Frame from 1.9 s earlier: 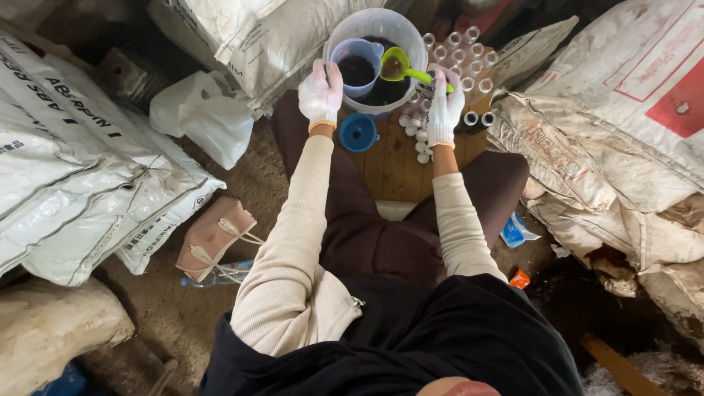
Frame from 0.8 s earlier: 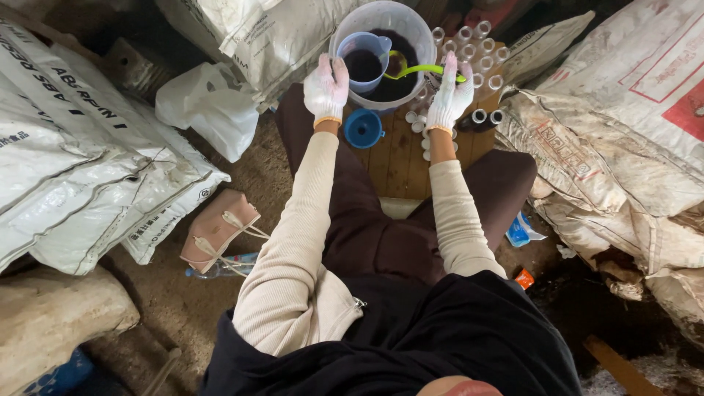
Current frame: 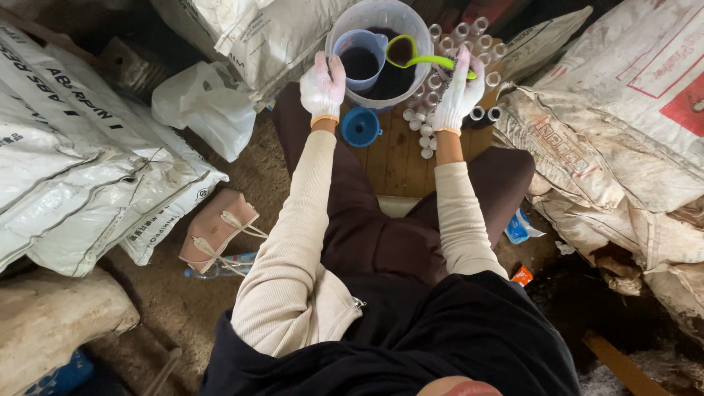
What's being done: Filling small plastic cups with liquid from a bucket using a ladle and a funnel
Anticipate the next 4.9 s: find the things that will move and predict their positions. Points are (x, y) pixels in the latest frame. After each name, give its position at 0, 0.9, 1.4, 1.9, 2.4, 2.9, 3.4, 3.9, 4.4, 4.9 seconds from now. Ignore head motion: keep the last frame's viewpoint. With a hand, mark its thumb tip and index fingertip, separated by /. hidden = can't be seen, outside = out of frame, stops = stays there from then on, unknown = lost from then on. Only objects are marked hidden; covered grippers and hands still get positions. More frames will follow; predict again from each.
green plastic ladle: (422, 59) (409, 34) (400, 40) (412, 52) (420, 67) (427, 40) (406, 44) (408, 42) (409, 67) (413, 72)
right hand: (466, 52)/(458, 54) (434, 69)/(439, 52) (424, 89)/(427, 77) (416, 75)/(415, 63) (453, 64)/(453, 58) (463, 64)/(468, 51) (431, 89)/(437, 71) (430, 82)/(433, 73) (413, 76)/(411, 67) (421, 67)/(419, 62)

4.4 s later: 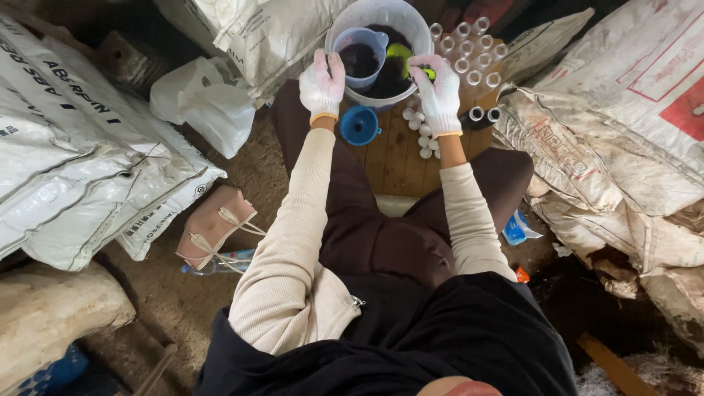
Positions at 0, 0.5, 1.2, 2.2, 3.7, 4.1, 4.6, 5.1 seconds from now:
green plastic ladle: (408, 64) (413, 68) (426, 57) (402, 34) (432, 50) (406, 39) (424, 43) (416, 76)
left hand: (334, 57)/(330, 62) (334, 58)/(330, 63) (335, 57)/(329, 59) (334, 58)/(330, 63) (334, 57)/(329, 62) (334, 56)/(329, 65) (324, 45)/(325, 53) (334, 52)/(331, 66)
right hand: (413, 72)/(411, 63) (421, 64)/(418, 59) (452, 54)/(453, 49) (432, 76)/(439, 53) (463, 59)/(467, 53) (426, 83)/(430, 67) (427, 86)/(432, 71) (435, 75)/(437, 66)

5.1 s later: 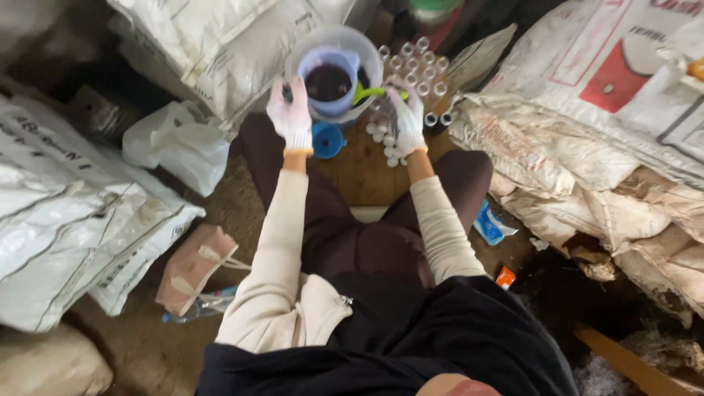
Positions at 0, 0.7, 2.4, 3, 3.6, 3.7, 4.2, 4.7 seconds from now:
translucent blue measuring jug: (328, 80) (396, 171) (381, 162) (386, 156) (383, 157) (385, 159) (382, 161) (392, 150)
left hand: (296, 77)/(295, 89) (377, 165)/(363, 165) (364, 156)/(360, 156) (379, 171)/(374, 154) (379, 177)/(376, 152) (378, 176)/(377, 152) (361, 160)/(365, 154) (333, 170)/(319, 143)
right hand: (389, 87)/(390, 79) (420, 151)/(410, 160) (409, 136)/(405, 149) (415, 142)/(414, 146) (398, 153)/(402, 154) (400, 154)/(404, 155) (407, 153)/(408, 150) (358, 158)/(353, 139)

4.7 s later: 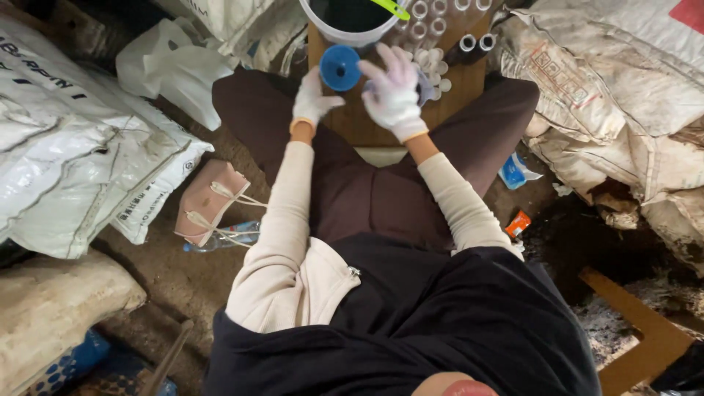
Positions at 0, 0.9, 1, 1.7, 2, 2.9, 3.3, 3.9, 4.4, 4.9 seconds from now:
green plastic ladle: (389, 6) (389, 6) (389, 6) outside outside (434, 11) (429, 65) (417, 93) (420, 84) (416, 85)
blue plastic funnel: (340, 68) (342, 56) (340, 56) (334, 59) (336, 53) (338, 60) (351, 60) (374, 64) (366, 57) (366, 61)
left hand: (342, 102)/(326, 69) (355, 77)/(338, 62) (355, 75)/(338, 62) (346, 78)/(328, 61) (348, 77)/(333, 63) (357, 82)/(348, 69) (374, 83)/(361, 64) (382, 89)/(370, 58) (376, 89)/(369, 65) (374, 89)/(366, 62)
right hand: (368, 88)/(363, 64) (344, 84)/(343, 69) (338, 87)/(339, 67) (382, 2)/outside outside (463, 59)/(460, 54) (462, 89)/(465, 92) (446, 95)/(451, 96) (438, 90)/(433, 89) (455, 77)/(456, 73)

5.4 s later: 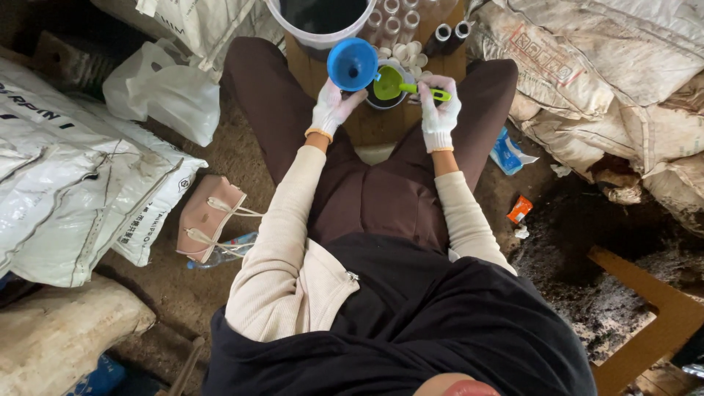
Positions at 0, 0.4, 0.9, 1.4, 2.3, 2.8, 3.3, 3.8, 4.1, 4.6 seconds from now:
green plastic ladle: (406, 87) (406, 88) (440, 71) (432, 59) (427, 57) (425, 59) (422, 60) (420, 62) (442, 50) (414, 88)
left hand: (365, 95)/(353, 68) (367, 95)/(356, 68) (363, 96)/(358, 72) (366, 99)/(358, 67) (367, 96)/(361, 67) (366, 97)/(361, 68) (365, 97)/(360, 68) (373, 91)/(361, 79) (371, 89)/(362, 77) (381, 92)/(363, 76)
right hand: (421, 88)/(427, 85) (422, 89)/(428, 86) (498, 72)/(499, 66) (488, 70)/(492, 63) (474, 82)/(484, 78) (471, 88)/(482, 85) (471, 96)/(484, 90) (469, 103)/(475, 96) (504, 75)/(500, 80) (448, 85)/(447, 86)

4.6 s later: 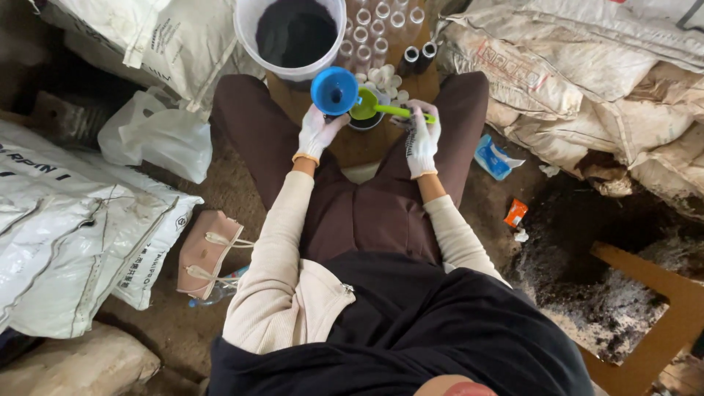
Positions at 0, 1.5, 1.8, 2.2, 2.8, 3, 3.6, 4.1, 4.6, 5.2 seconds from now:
green plastic ladle: (386, 109) (383, 117) (390, 109) (376, 116) (390, 113) (391, 113) (392, 108) (391, 106) (380, 123) (388, 112)
blue plastic funnel: (334, 90) (331, 98) (334, 92) (332, 97) (335, 96) (334, 97) (331, 98) (333, 97) (337, 108) (327, 113)
left hand: (356, 115)/(339, 102) (349, 120)/(327, 103) (347, 114)/(331, 101) (355, 119)/(334, 107) (354, 119)/(336, 106) (354, 117)/(337, 110) (350, 120)/(334, 112) (349, 121)/(333, 111) (352, 127)/(331, 115) (347, 137)/(330, 121)
right hand: (417, 103)/(417, 104) (399, 115)/(394, 113) (401, 121)/(396, 116) (372, 128)/(370, 119) (414, 101)/(409, 105) (420, 101)/(416, 106) (424, 109)/(415, 106) (415, 118)/(411, 113) (385, 126)/(384, 119) (403, 103)/(398, 100)

